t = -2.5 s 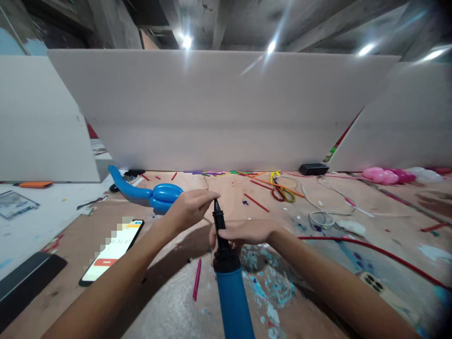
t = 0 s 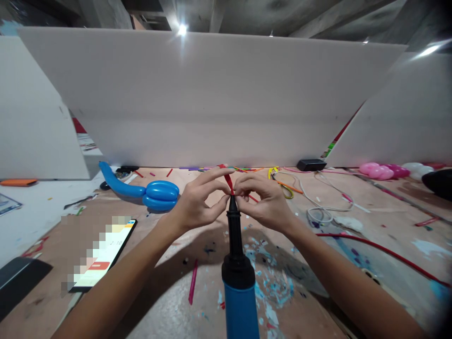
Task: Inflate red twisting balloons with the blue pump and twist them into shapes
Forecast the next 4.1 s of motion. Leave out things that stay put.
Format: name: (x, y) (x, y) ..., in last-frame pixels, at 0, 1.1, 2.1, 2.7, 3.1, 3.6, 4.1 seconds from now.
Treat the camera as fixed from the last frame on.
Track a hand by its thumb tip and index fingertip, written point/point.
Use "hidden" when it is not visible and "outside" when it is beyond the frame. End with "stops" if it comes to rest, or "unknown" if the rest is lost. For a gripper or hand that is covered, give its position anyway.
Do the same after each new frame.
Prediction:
blue hand pump: (239, 290) (241, 291) (242, 293) (240, 291) (238, 288) (224, 287) (223, 292)
long red twisting balloon: (229, 181) (234, 192) (237, 201) (234, 200) (234, 196) (214, 205) (214, 204)
left hand: (226, 197)/(231, 196) (228, 206)/(232, 206) (228, 213)/(233, 216) (227, 208)/(230, 211) (239, 198)/(242, 219) (212, 207)/(207, 217) unknown
right hand: (236, 197)/(236, 197) (241, 205)/(239, 208) (247, 217)/(244, 218) (245, 212)/(241, 214) (242, 207)/(239, 209) (216, 220)/(219, 208) (215, 220)/(220, 210)

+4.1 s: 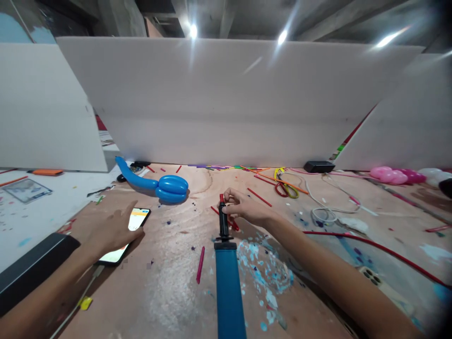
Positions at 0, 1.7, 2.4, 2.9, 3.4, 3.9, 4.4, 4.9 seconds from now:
blue hand pump: (228, 275) (242, 220) (233, 254) (228, 272) (239, 281) (227, 272) (233, 274) (220, 281)
long red twisting balloon: (222, 198) (204, 154) (204, 149) (212, 168) (206, 146) (214, 149) (219, 141) (201, 131)
right hand: (223, 212)/(227, 203) (249, 217)/(240, 242) unknown

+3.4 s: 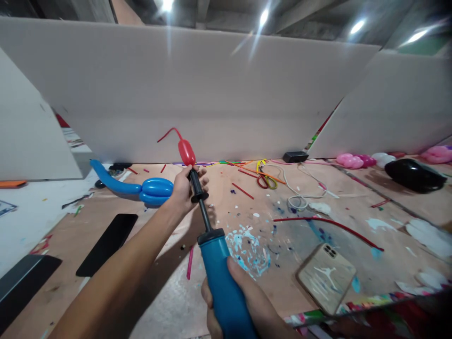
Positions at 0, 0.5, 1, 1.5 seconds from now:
blue hand pump: (222, 278) (212, 270) (216, 273) (206, 279)
long red twisting balloon: (186, 151) (195, 152) (199, 146) (180, 135)
left hand: (196, 167)/(197, 170) (194, 172)/(197, 177) (204, 179)/(209, 185) (186, 168)/(190, 173)
right hand: (226, 252)/(201, 267) (215, 239)/(193, 266) (222, 255)/(194, 276) (217, 276)/(190, 283)

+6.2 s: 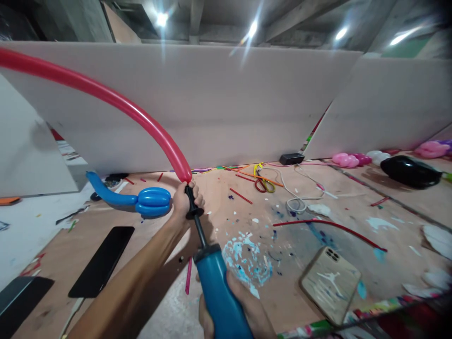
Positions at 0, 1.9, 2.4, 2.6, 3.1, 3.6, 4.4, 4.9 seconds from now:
blue hand pump: (218, 282) (279, 250) (270, 240) stops
long red twisting balloon: (106, 93) hidden (238, 206) (238, 205) (274, 146) (280, 108) (269, 108) (262, 112)
right hand: (219, 256)/(194, 300) (232, 211)/(240, 186) (241, 185)/(248, 182) (239, 184)/(244, 183) (239, 176)/(236, 176) (240, 175)/(240, 179) (237, 177)/(237, 181) (235, 178)/(235, 183)

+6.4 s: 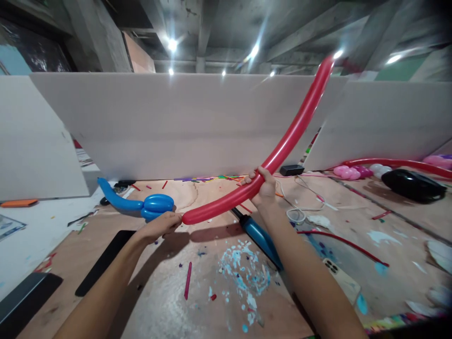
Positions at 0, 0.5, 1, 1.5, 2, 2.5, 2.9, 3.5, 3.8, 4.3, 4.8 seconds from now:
long red twisting balloon: (274, 162) (266, 172) (252, 196) (257, 190) (244, 127) (244, 129) (242, 129) (168, 138) (157, 141) (162, 190) (156, 193)
right hand: (259, 167)/(259, 172) (254, 174)/(254, 179) (279, 164)/(280, 168) (281, 163)/(276, 165) (218, 180)/(216, 184) (214, 188)/(205, 194) (214, 188)/(212, 199) (203, 215)/(209, 219) (210, 223)/(214, 228) (208, 207)/(206, 213) (209, 206)/(207, 210)

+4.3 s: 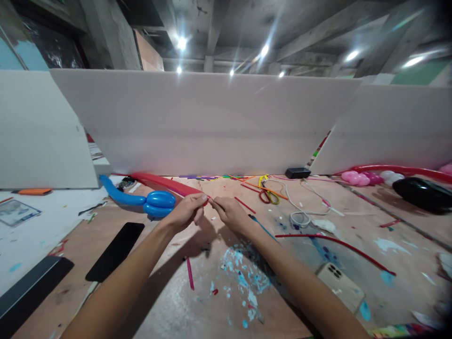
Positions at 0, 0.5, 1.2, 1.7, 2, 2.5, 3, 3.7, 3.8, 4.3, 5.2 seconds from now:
long red twisting balloon: (169, 186) (164, 188) (168, 191) (178, 192) (179, 197) (177, 197) (205, 225) (213, 224) (214, 225) (211, 229) (202, 252)
left hand: (209, 196)/(210, 206) (208, 200)/(207, 202) (216, 190)/(220, 186) (219, 194)/(227, 183) (219, 199)/(227, 184) (220, 192)/(221, 193) (217, 189)/(217, 193) (216, 189)/(214, 196) (215, 190)/(214, 196) (219, 198)/(221, 201) (221, 206)/(230, 210)
right hand: (213, 204)/(211, 210) (214, 203)/(212, 208) (218, 191)/(216, 191) (218, 191)/(216, 192) (222, 191)/(220, 195) (229, 192)/(232, 202) (224, 190)/(225, 199) (222, 191)/(219, 190) (222, 191)/(219, 193) (228, 199)/(230, 204) (230, 221)/(232, 219)

